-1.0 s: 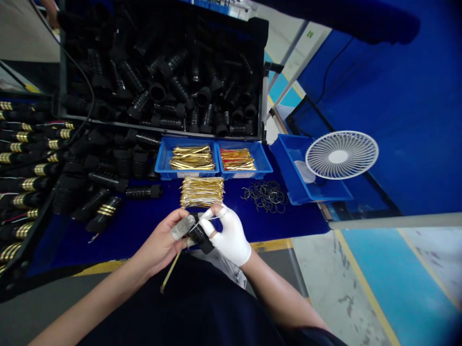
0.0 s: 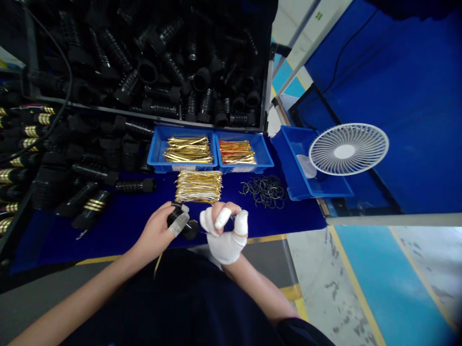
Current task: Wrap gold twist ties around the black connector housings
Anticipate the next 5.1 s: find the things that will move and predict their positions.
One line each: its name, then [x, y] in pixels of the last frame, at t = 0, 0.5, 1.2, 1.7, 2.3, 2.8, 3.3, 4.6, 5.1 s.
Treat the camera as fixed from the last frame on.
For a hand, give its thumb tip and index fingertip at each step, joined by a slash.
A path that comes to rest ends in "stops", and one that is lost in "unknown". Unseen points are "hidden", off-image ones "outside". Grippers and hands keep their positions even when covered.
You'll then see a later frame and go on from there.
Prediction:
black ribbed connector housing: [183, 224] [168, 222] [144, 220] [139, 205] [162, 197] [159, 200] [182, 225] [190, 219] [182, 222]
gold strip with white wire: [159, 261] [178, 250] [145, 221] [153, 193] [170, 193] [184, 184] [214, 218] [174, 248] [153, 219]
gold strip with black wire: hidden hidden hidden [187, 133] [174, 189] [188, 172] [212, 203] [178, 244] [154, 218]
left hand: [189, 218]/[189, 220] [181, 216]/[180, 218] [142, 193]/[155, 203] [134, 190]/[149, 188] [150, 180]/[171, 176] [156, 181]/[171, 181] [175, 210]/[195, 207] [196, 217]/[194, 214] [178, 206]/[179, 201]
right hand: [246, 211]/[225, 231] [175, 201]/[172, 208] [166, 144]/[163, 144] [194, 115]/[196, 121] [173, 198]/[179, 201] [208, 181]/[209, 167] [193, 209]/[200, 211] [226, 217]/[208, 230] [238, 147]/[233, 142]

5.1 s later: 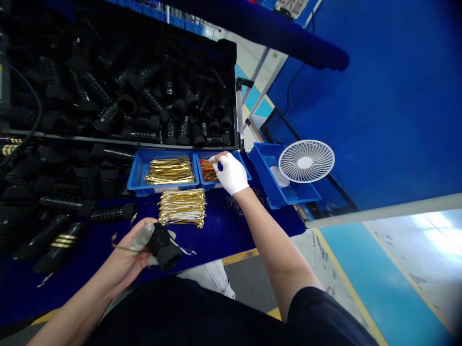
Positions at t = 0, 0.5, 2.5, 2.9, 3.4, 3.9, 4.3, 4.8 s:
black ribbed connector housing: [163, 247] [143, 250] [149, 234] [153, 235] [154, 236] [162, 240] [172, 241] [173, 249]
gold strip with white wire: [131, 249] [145, 233] [167, 219] [175, 226] [185, 225] [197, 234] [135, 289] [153, 275]
gold strip with black wire: [133, 247] [145, 230] [168, 213] [173, 223] [180, 220] [190, 225] [142, 274] [132, 291]
gold strip with red wire: hidden hidden [171, 208] [171, 218] [180, 215] [187, 222] [136, 271] [125, 291]
left hand: [158, 230]/[161, 225] [145, 219]/[155, 229] [145, 223]/[154, 212] [158, 233]/[149, 215] [164, 237]/[150, 217] [173, 247]/[160, 223] [167, 231]/[167, 211] [178, 244]/[174, 233]
right hand: [215, 166]/[211, 162] [207, 161]/[204, 159] [187, 215]/[188, 212] [173, 231]/[173, 231] [171, 229]/[172, 226] [177, 230]/[183, 229] [183, 233]/[185, 237] [185, 235]/[187, 240]

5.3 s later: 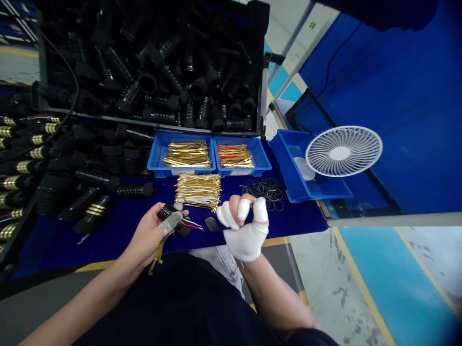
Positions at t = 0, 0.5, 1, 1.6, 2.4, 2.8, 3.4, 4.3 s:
black ribbed connector housing: [175, 220] [179, 219] [178, 194] [184, 213] [190, 179] [195, 179] [198, 193] [221, 198]
gold strip with white wire: [160, 252] [167, 243] [198, 191] [202, 202] hidden hidden [198, 187] [214, 202]
gold strip with black wire: [155, 259] [158, 254] [198, 187] [200, 198] hidden hidden [198, 183] [215, 200]
gold strip with red wire: [155, 253] [156, 252] [198, 183] [199, 195] hidden hidden [199, 180] [217, 197]
left hand: [183, 214]/[174, 212] [181, 214]/[179, 216] [182, 197]/[172, 183] [194, 215]/[182, 198] [186, 147]/[189, 155] [204, 162]/[196, 159] [200, 168]/[205, 171] [229, 205]/[226, 181]
right hand: [248, 197]/[233, 222] [195, 202]/[189, 220] unknown

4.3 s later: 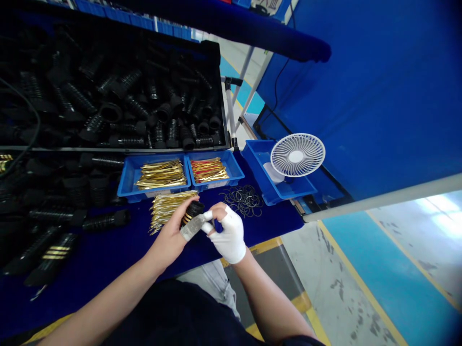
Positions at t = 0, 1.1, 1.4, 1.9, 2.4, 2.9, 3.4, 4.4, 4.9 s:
black ribbed connector housing: [194, 215] [215, 217] [207, 216] [194, 214] [208, 223] [215, 245] [113, 239] hidden hidden
gold strip with white wire: [187, 221] [216, 217] [207, 218] [190, 220] [199, 227] [211, 253] [125, 237] [133, 228] hidden
gold strip with black wire: [188, 218] [216, 214] [207, 215] [190, 217] [200, 224] [212, 249] [129, 231] [136, 223] hidden
gold strip with red wire: [190, 215] [216, 211] [208, 212] [192, 214] [201, 222] [215, 246] [130, 226] [137, 220] hidden
left hand: [202, 221]/[199, 197] [200, 212]/[201, 206] unknown
right hand: [205, 220]/[206, 218] [247, 197]/[243, 192] [216, 220]/[210, 215] [212, 225]/[203, 220] [200, 230]/[202, 210] [190, 261]/[190, 232] [225, 209]/[223, 206] [200, 226]/[191, 221] [177, 241]/[179, 219]

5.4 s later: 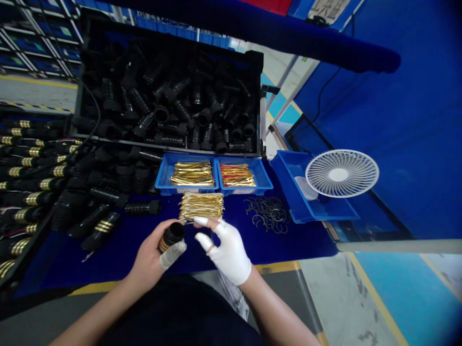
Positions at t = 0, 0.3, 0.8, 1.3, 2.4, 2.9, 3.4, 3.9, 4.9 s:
black ribbed connector housing: [160, 235] [136, 236] [125, 229] stops
black ribbed connector housing: [142, 208] [142, 208] [151, 204] [134, 196] [139, 214] [151, 220] [158, 220] [161, 222] [192, 242]
gold strip with white wire: [155, 240] [131, 240] [126, 227] stops
gold strip with black wire: [157, 237] [133, 237] [128, 224] stops
gold strip with red wire: [159, 234] [136, 234] [129, 221] stops
gold strip with white wire: hidden hidden hidden hidden hidden hidden [176, 210] [174, 215] [211, 241]
right hand: [199, 235]/[195, 221] [203, 211]/[197, 207] [190, 197]/[187, 195] [216, 177]/[215, 175] [205, 199]/[196, 193] [179, 205]/[174, 203] [183, 207]/[184, 204] [174, 227]/[177, 230] [201, 227]/[206, 240]

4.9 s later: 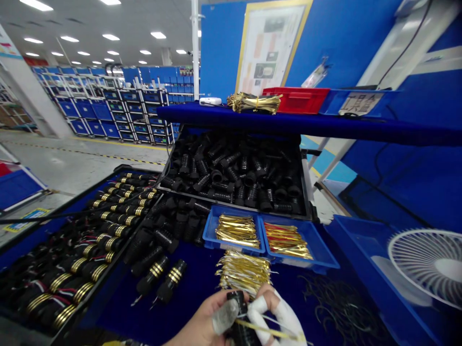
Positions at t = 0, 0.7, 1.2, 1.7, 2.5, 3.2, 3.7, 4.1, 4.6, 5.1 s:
black ribbed connector housing: [241, 322] outside outside [235, 326] [222, 297] [200, 292] [203, 282] [199, 280] [209, 281] [212, 293]
gold strip with white wire: [266, 330] outside outside outside outside [201, 285] [214, 271] [209, 268] [223, 273] [232, 282]
gold strip with black wire: hidden hidden hidden hidden hidden hidden [260, 230] [262, 231] [228, 269] [236, 263]
left hand: [240, 309]/[247, 300] [250, 336]/[249, 334] [240, 330]/[243, 326] [241, 317]/[243, 313] [226, 312]/[225, 312] [198, 261]/[210, 274] [201, 261]/[212, 264] [199, 258]/[208, 260] [220, 275]/[219, 263] [213, 270]/[221, 270]
right hand: [253, 304]/[257, 325] [250, 323]/[253, 336] [248, 315]/[250, 327] [250, 344]/outside [257, 301]/[239, 327] [233, 224]/[231, 225] [277, 228]/[279, 229] [278, 233]/[279, 233] [224, 288]/[227, 294] [259, 273]/[254, 267]

